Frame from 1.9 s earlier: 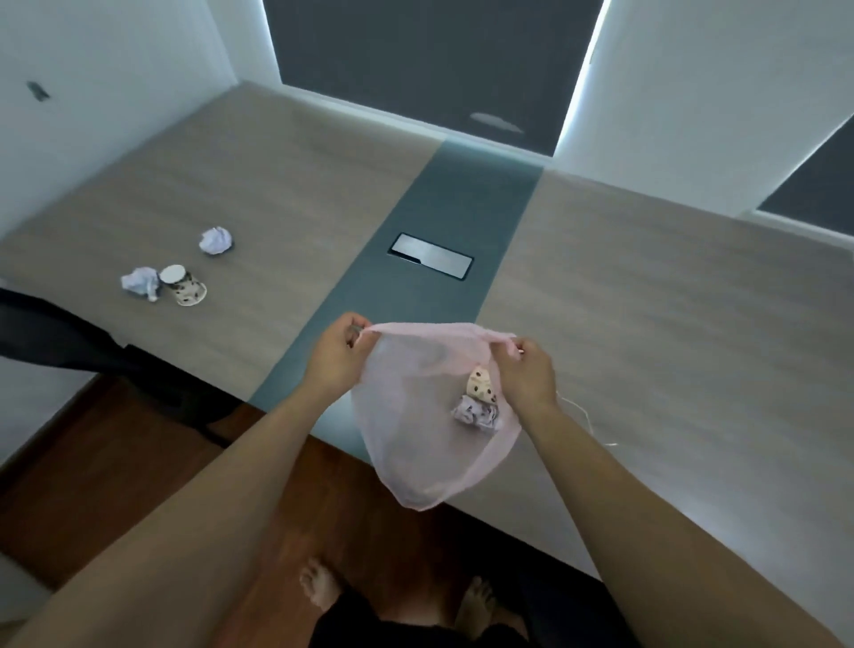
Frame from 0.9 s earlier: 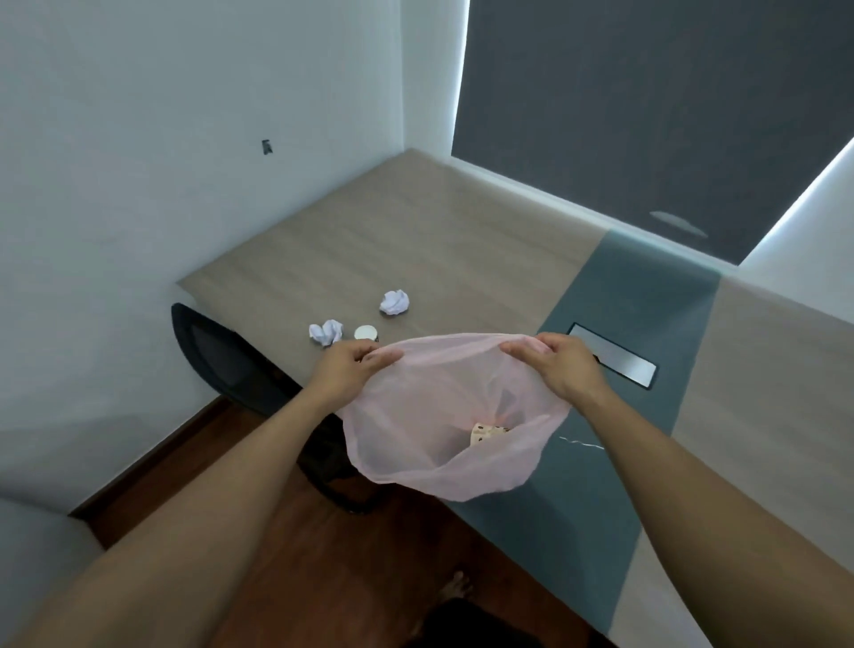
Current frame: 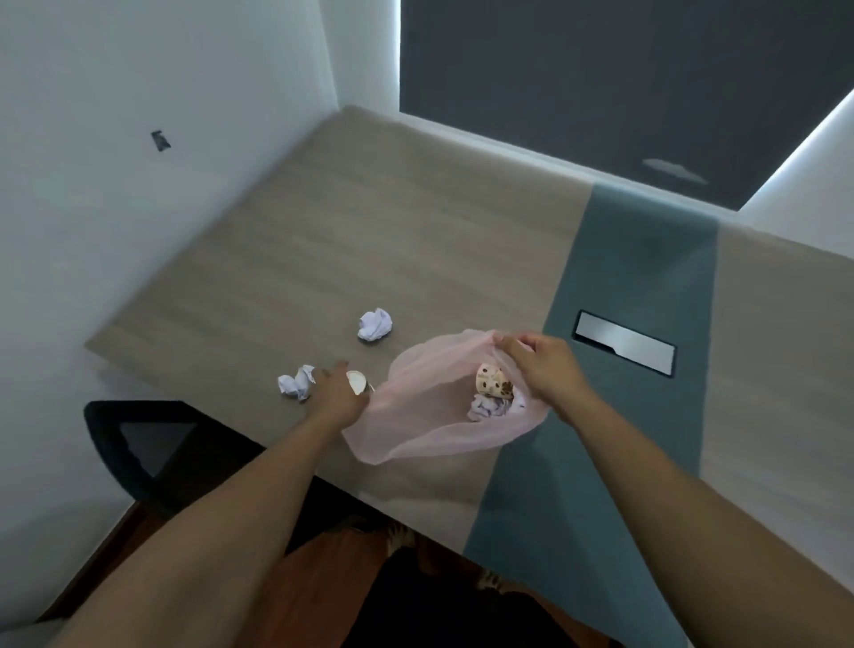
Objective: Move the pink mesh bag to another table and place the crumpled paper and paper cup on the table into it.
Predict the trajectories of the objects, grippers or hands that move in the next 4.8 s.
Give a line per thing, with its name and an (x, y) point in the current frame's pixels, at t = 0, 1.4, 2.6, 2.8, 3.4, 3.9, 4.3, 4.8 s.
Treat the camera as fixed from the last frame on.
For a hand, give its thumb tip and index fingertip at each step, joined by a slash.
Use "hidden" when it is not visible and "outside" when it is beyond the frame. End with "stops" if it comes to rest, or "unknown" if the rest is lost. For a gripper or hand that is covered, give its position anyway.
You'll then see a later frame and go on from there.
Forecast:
pink mesh bag: (447, 398) (426, 387) (414, 385) (413, 383) stops
patterned paper cup: (356, 383) (443, 391) stops
crumpled white paper: (296, 383) (296, 383) (331, 336) (353, 323) (418, 394) (412, 397) stops
crumpled white paper: (375, 325) (375, 325) (375, 325) (375, 325) (375, 325) (375, 325) (379, 320) (377, 300)
left hand: (369, 392)/(344, 363) (421, 384)/(416, 400) (326, 331)/(333, 327) (338, 310)/(364, 316) (406, 374)/(410, 367) (361, 315)/(365, 325) (377, 331)/(375, 312) (382, 302)/(378, 299)
right hand: (498, 333)/(497, 351) (468, 324)/(464, 337) (461, 320)/(454, 332) (459, 312)/(449, 325) (460, 311)/(448, 324) (458, 313)/(447, 326) (460, 313)/(451, 330) (464, 312)/(455, 329)

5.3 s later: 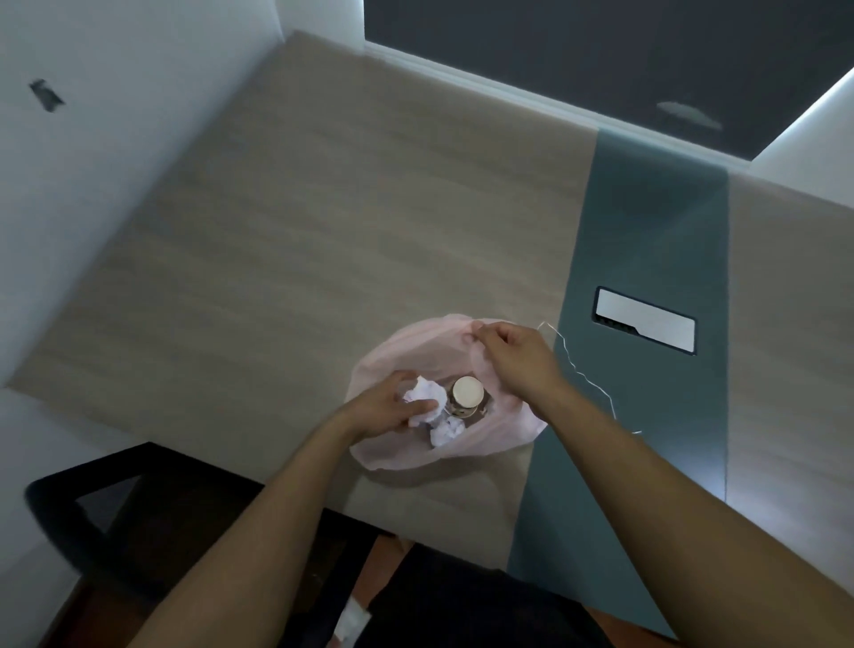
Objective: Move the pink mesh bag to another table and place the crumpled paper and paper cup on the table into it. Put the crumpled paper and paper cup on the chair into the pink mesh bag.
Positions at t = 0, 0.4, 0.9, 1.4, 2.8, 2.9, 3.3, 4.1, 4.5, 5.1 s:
pink mesh bag: (440, 391) (436, 388) (370, 336) (343, 385) (327, 405) stops
black mesh office chair: (173, 528) (173, 528) (173, 528) (173, 528) (214, 567) (216, 566) (205, 610) outside outside outside
left hand: (440, 405)/(432, 384) (375, 425)/(330, 415) (258, 316)/(272, 321) (230, 407)/(229, 399) (145, 597)/(184, 546) (145, 589)/(181, 549) (117, 643)/(163, 610) outside outside outside
right hand: (482, 322)/(470, 342) (468, 322)/(461, 349) (462, 255)/(452, 275) (430, 340)/(427, 327) (244, 641)/(256, 578) (250, 634)/(257, 574) outside/(239, 640) outside outside outside

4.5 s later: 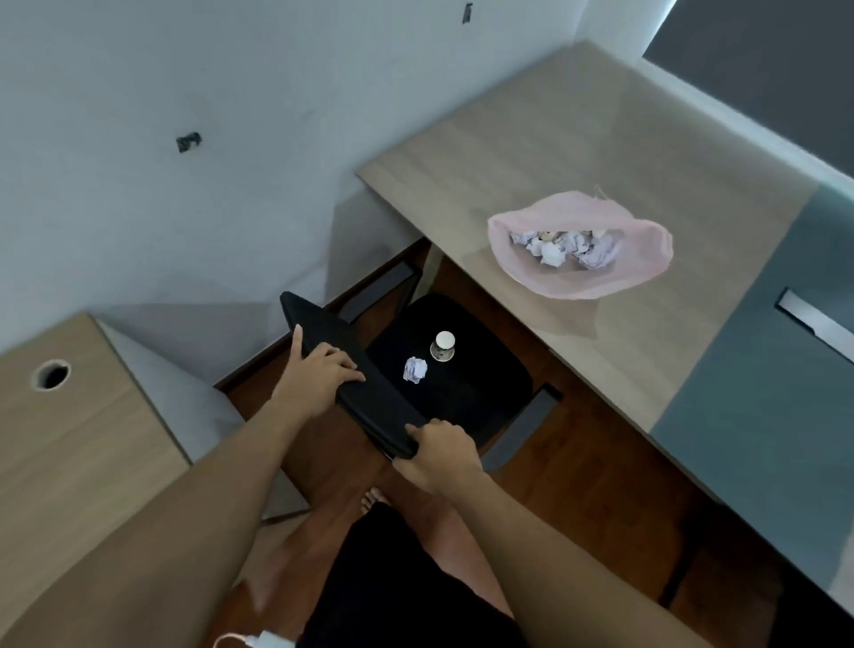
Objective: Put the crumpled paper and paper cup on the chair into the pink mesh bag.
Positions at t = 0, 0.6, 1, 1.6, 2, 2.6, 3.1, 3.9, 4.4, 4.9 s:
pink mesh bag: (578, 246) (578, 246) (560, 248) (551, 270) (520, 293) (492, 346) (491, 357) (481, 352) (475, 356) (477, 360)
black mesh office chair: (387, 387) (370, 380) stops
left hand: (331, 390)/(364, 378) (401, 322)/(390, 310) (511, 266)/(504, 281) (514, 281)/(517, 281) (450, 305)/(450, 298) (392, 353)/(405, 355) (428, 365)/(438, 375) (468, 359)/(434, 345) (454, 349)/(452, 366) (444, 352)/(448, 352)
right hand: (395, 457)/(408, 429) (494, 308)/(490, 314) (588, 234)/(592, 208) (588, 214)/(589, 215) (600, 205)/(623, 215) (575, 267)/(600, 278) (545, 284)/(558, 294) (528, 285)/(524, 274) (517, 287)/(515, 264) (514, 281)/(516, 256)

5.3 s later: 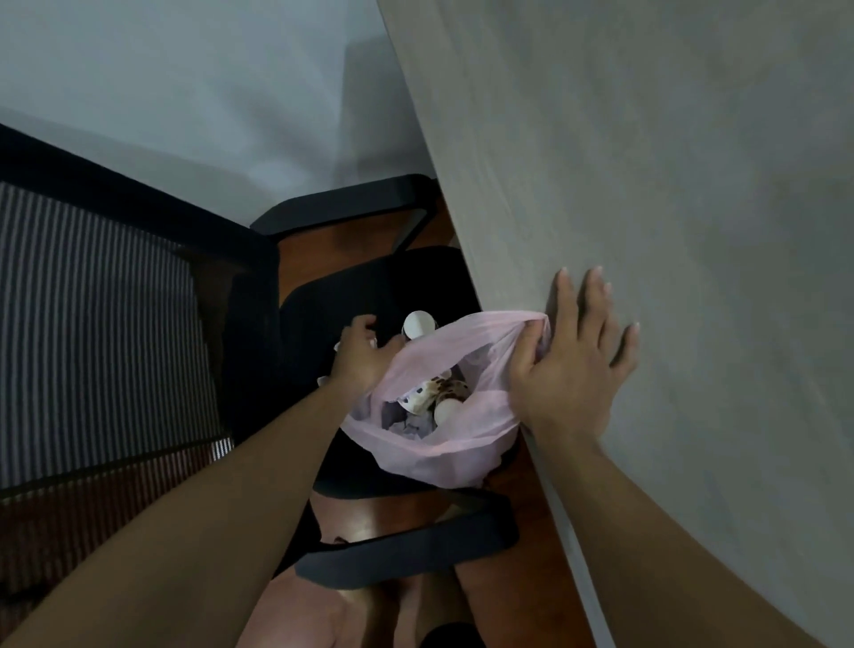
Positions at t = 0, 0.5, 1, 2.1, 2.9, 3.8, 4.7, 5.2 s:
pink mesh bag: (447, 398) (449, 400) (446, 401) (438, 391) (439, 390) (444, 388) (384, 400) (616, 230)
patterned paper cup: (419, 327) (419, 334) (413, 312) (398, 407) (398, 407) (398, 407) hidden hidden
crumpled white paper: (354, 342) (354, 342) (354, 342) (354, 342) (332, 294) (806, 172) stops
left hand: (403, 335)/(378, 320) (421, 346)/(413, 310) (416, 313)/(404, 296) (340, 322)/(340, 341) (335, 295)/(323, 292) (378, 373)/(350, 372) (140, 336)/(125, 417) unknown
right hand: (545, 322)/(581, 273) (543, 324)/(583, 273) (540, 324)/(579, 274) (538, 322)/(579, 275) (537, 322)/(578, 275) (537, 324)/(577, 278) (559, 307)/(546, 360) unknown

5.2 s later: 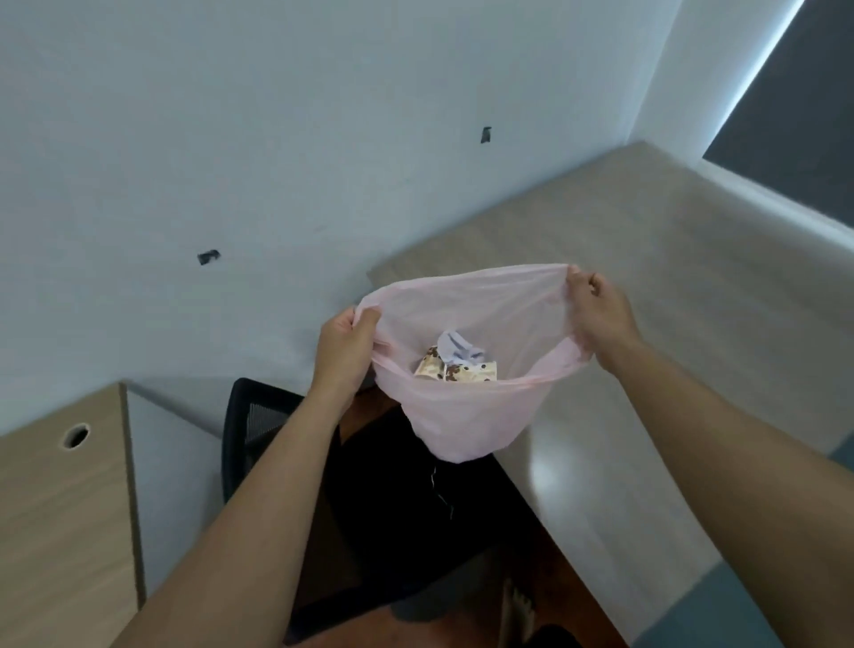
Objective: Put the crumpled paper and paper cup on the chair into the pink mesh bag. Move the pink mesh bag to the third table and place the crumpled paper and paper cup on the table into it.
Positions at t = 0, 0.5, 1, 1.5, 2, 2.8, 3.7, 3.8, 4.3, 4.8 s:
pink mesh bag: (470, 358) (567, 323) (580, 342) stops
black mesh office chair: (354, 514) (354, 514) (354, 514) (354, 514) (344, 470) (377, 457) (445, 435) (448, 435) (445, 436) (448, 464)
left hand: (374, 312)/(370, 332) (488, 305)/(482, 305) (462, 318)/(452, 307) (282, 395)/(306, 384) (234, 464)/(276, 439) (288, 428)/(319, 412) (388, 383)/(413, 375) (395, 389)/(418, 376) (396, 389)/(420, 375) (416, 373)/(423, 379)
right hand: (574, 265)/(567, 295) (674, 269)/(667, 271) (650, 344)/(671, 333) (426, 439)/(458, 426) (206, 517)/(281, 497) (291, 502)/(339, 485) (408, 445)/(442, 442) (416, 443)/(447, 443) (418, 448)/(447, 441) (510, 409)/(505, 445)

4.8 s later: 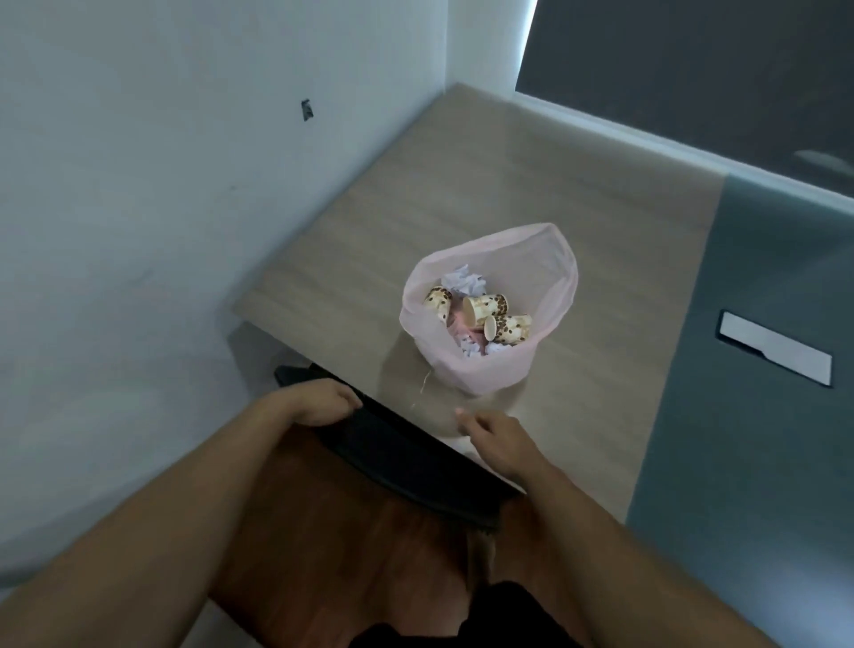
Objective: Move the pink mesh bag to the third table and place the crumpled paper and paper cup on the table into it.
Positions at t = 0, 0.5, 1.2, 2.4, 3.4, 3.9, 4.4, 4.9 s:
pink mesh bag: (487, 307) (488, 308) (449, 314) outside outside outside outside outside
left hand: (344, 410)/(352, 411) (442, 277)/(423, 300) (360, 296)/(371, 307) outside unknown
right hand: (458, 408)/(464, 442) (582, 252)/(584, 278) (524, 267)/(527, 277) outside outside outside outside outside

